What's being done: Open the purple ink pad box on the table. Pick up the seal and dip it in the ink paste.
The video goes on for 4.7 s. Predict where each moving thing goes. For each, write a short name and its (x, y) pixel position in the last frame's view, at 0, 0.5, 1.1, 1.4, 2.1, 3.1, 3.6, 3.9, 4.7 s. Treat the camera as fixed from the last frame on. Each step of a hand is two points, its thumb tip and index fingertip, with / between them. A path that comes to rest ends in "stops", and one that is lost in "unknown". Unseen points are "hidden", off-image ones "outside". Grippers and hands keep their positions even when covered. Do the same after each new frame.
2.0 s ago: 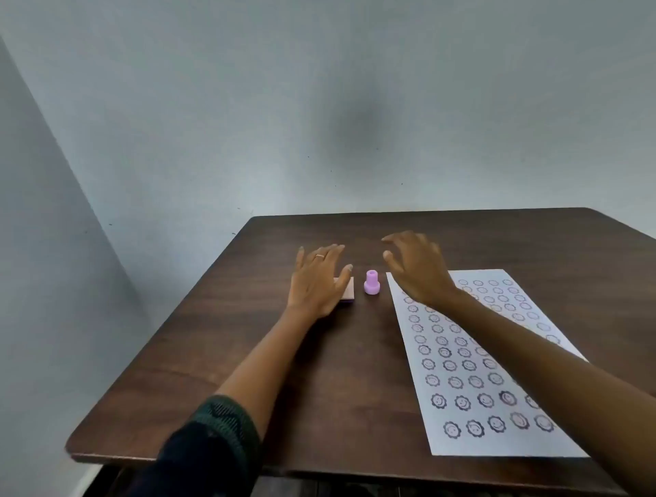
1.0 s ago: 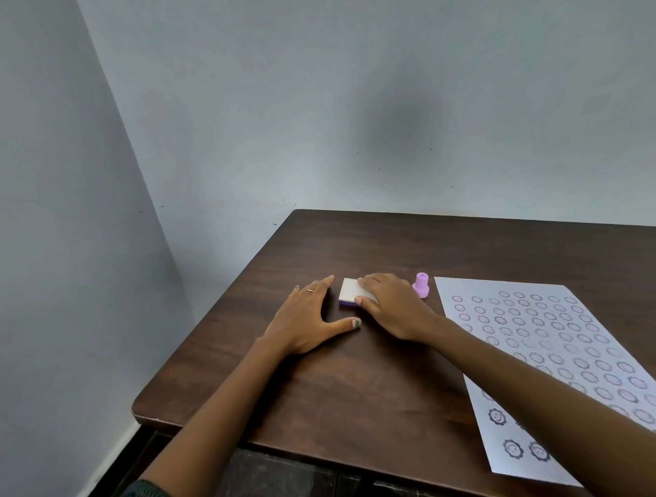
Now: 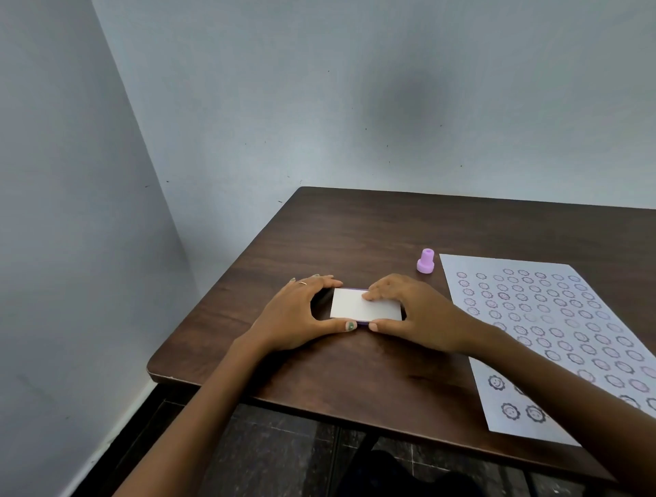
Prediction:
small pink seal stamp: (426, 260) (426, 260) (426, 260) (426, 260) (426, 260) (426, 260) (426, 260) (423, 263) (442, 240)
round stamp cap with yellow smiley: (425, 270) (425, 270) (425, 270) (425, 270) (425, 270) (425, 270) (425, 270) (420, 273) (432, 241)
white paper sheet with smiley prints: (541, 334) (541, 334) (541, 334) (541, 334) (541, 334) (568, 404) (552, 377) stops
left hand: (354, 324)/(343, 281) (354, 321)/(336, 272) (356, 319)/(338, 263) (353, 320)/(344, 278) (353, 321)/(341, 275) (354, 322)/(341, 277) (355, 320)/(341, 275) (350, 297)/(335, 264) (442, 245)/(437, 231)
right hand: (367, 321)/(360, 291) (373, 267)/(367, 275) (366, 255)/(363, 257) (372, 262)/(366, 264) (463, 255)/(457, 251) (464, 320)/(461, 289) (422, 258)/(427, 238) (423, 261)/(422, 254) (449, 233)/(447, 234)

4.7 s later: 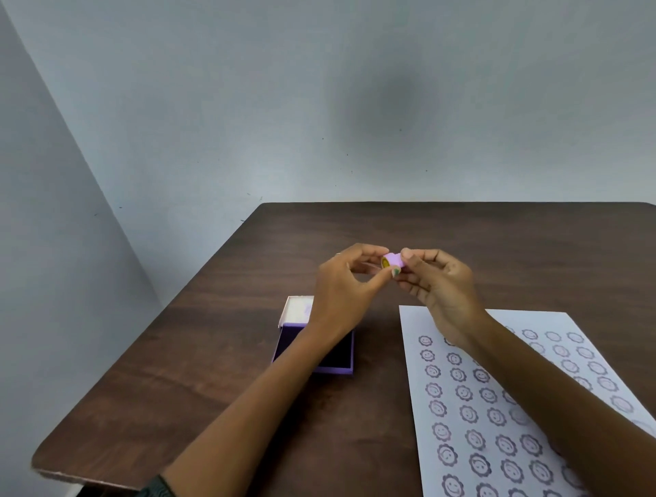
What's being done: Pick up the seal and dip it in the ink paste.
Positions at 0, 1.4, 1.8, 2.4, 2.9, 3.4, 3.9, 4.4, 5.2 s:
purple ink pad box with white lid: (308, 343) (308, 343) (308, 343) (310, 351) (305, 358) stops
small pink seal stamp: (397, 261) (412, 257) (399, 264) (299, 329) (284, 349) stops
round stamp cap with yellow smiley: (386, 262) (386, 304) stops
left hand: (396, 268)/(390, 252) (393, 304)/(401, 294) (360, 277)/(367, 271) (296, 367)/(285, 322) stops
right hand: (404, 253)/(403, 254) (417, 253)/(422, 245) (400, 258)/(408, 249) (295, 325)/(292, 309) (282, 349)/(277, 339) stops

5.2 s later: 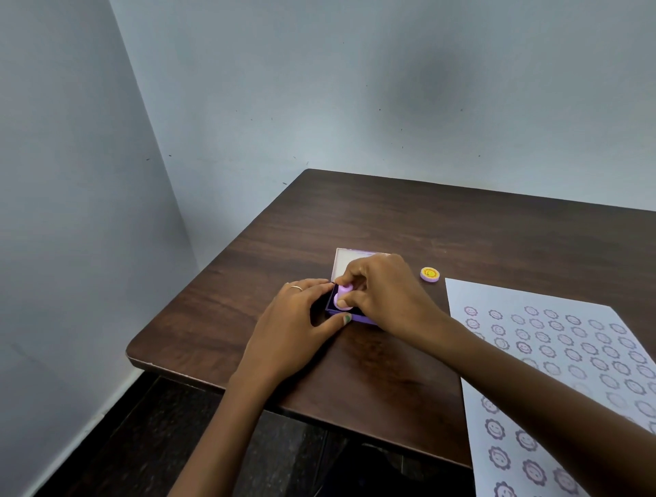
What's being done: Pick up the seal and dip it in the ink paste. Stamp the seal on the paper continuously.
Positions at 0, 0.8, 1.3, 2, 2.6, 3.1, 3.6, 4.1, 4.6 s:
purple ink pad box with white lid: (359, 308) (366, 303) (372, 301) stops
small pink seal stamp: (344, 297) (367, 269) (467, 251) (540, 270) (529, 295) (523, 301) stops
left hand: (348, 313)/(338, 276) (349, 313)/(336, 277) (346, 299)/(336, 271) (548, 327)/(519, 261) (538, 345)/(493, 274) (542, 345)/(494, 274) (531, 345)/(494, 275) (542, 346)/(494, 275) (532, 344)/(493, 273)
right hand: (340, 299)/(338, 289) (369, 267)/(370, 259) (482, 251)/(469, 246) (547, 270)/(536, 254) (524, 298)/(516, 278) (520, 306)/(510, 284) (516, 309)/(507, 290) stops

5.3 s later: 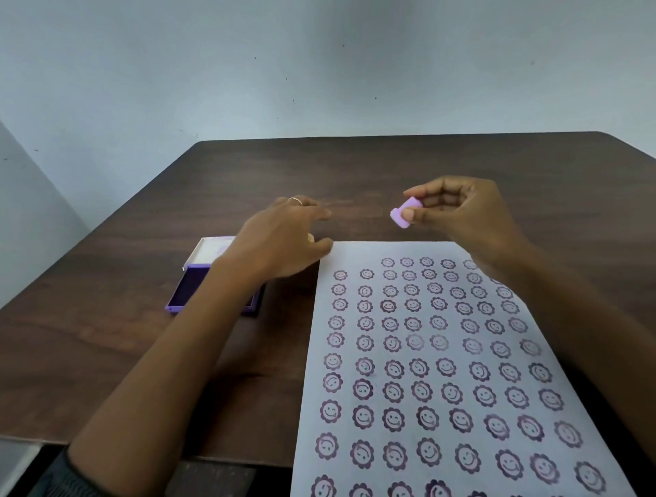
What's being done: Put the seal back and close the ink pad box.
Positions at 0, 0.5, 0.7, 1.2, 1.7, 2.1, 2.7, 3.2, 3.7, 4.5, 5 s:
small pink seal stamp: (406, 212) (403, 215) (401, 215) (397, 208) (394, 208) (392, 207) (389, 216) (387, 232) (323, 217) hidden hidden
round stamp cap with yellow smiley: (304, 240) (303, 240) (334, 224) (371, 210) (378, 211) (378, 209) (377, 222) (375, 236) (312, 226) hidden hidden
left hand: (333, 234)/(335, 206) (309, 238)/(316, 234) (342, 223)/(345, 214) (370, 206)/(375, 190) (375, 208)/(377, 192) (377, 209)/(378, 193) (379, 222)/(377, 205) (366, 237)/(368, 212) (210, 290)/(202, 239) (215, 304)/(203, 251) (216, 308)/(206, 252)
right hand: (403, 214)/(407, 194) (399, 217)/(404, 197) (398, 218)/(400, 200) (405, 209)/(399, 192) (399, 212)/(393, 195) (400, 209)/(395, 192) (388, 220)/(390, 206) (383, 233)/(391, 219) (315, 217)/(320, 203) (248, 223)/(256, 225) (253, 216)/(251, 218)

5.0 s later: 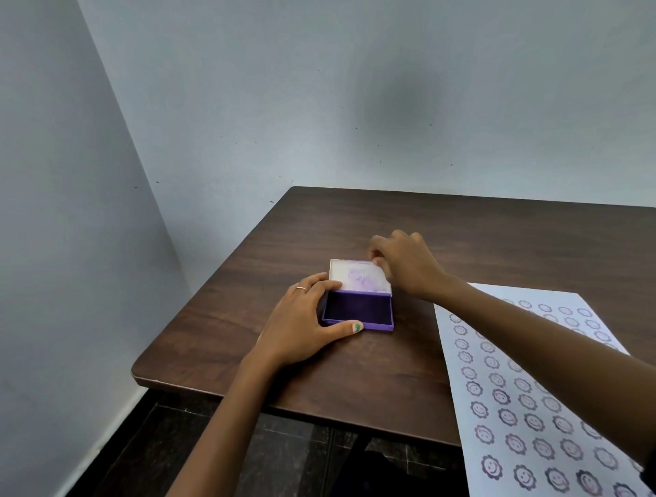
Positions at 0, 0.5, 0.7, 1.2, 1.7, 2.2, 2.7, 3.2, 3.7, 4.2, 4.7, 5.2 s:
purple ink pad box with white lid: (358, 308) (357, 307) (356, 307) (355, 309) (355, 309) (360, 308) (362, 308) (365, 294) (374, 261) (376, 258) (376, 256) (385, 246)
small pink seal stamp: hidden hidden hidden (419, 262) (419, 262) (419, 262) (419, 262) (419, 262) (419, 262) (419, 262) (417, 260) (419, 244)
round stamp cap with yellow smiley: hidden hidden hidden (418, 272) (418, 272) (418, 272) (418, 272) (418, 272) (418, 272) (418, 272) (416, 269) (418, 252)
white paper sheet with smiley prints: (546, 369) (546, 369) (546, 369) (546, 369) (546, 369) (546, 369) (546, 369) (572, 369) (530, 313) stops
left hand: (361, 323)/(342, 278) (362, 323)/(328, 260) (361, 323)/(336, 269) (357, 323)/(340, 278) (357, 323)/(341, 280) (358, 318)/(359, 280) (351, 315)/(368, 283) (383, 324)/(372, 274) (390, 287)/(380, 246) (389, 281)/(382, 240) (369, 260)/(385, 245) (376, 250)/(391, 235)
right hand: (376, 253)/(372, 255) (372, 256)/(364, 256) (374, 275)/(365, 274) (375, 316)/(365, 317) (377, 323)/(366, 308) (380, 323)/(377, 323) (405, 324)/(399, 302) (468, 317)/(472, 284) (453, 273)/(454, 254) (451, 269)/(452, 251) (421, 260)/(418, 254) (422, 244)/(419, 239)

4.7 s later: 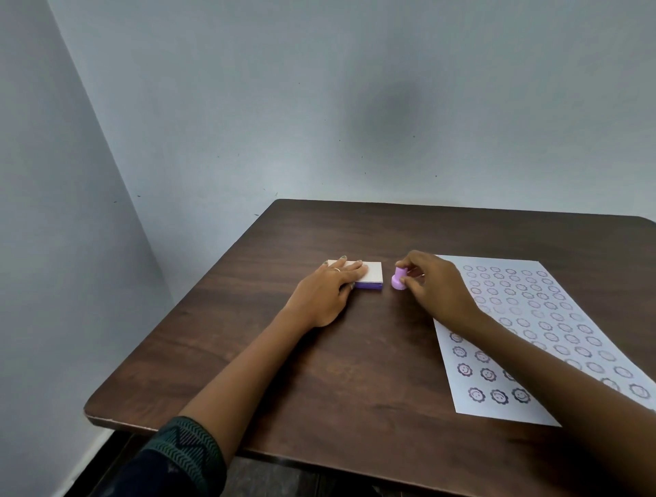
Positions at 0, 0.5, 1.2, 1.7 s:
purple ink pad box with white lid: (357, 274) (367, 262) (368, 263) (370, 254)
small pink seal stamp: (400, 277) (403, 259) stops
round stamp cap with yellow smiley: (399, 286) (402, 268) stops
left hand: (350, 278)/(367, 261) (358, 266)/(374, 250) (376, 277)/(374, 247) (382, 276)/(378, 249)
right hand: (403, 277)/(400, 271) (405, 259)/(402, 254) (408, 270)/(417, 253) (412, 272)/(417, 254)

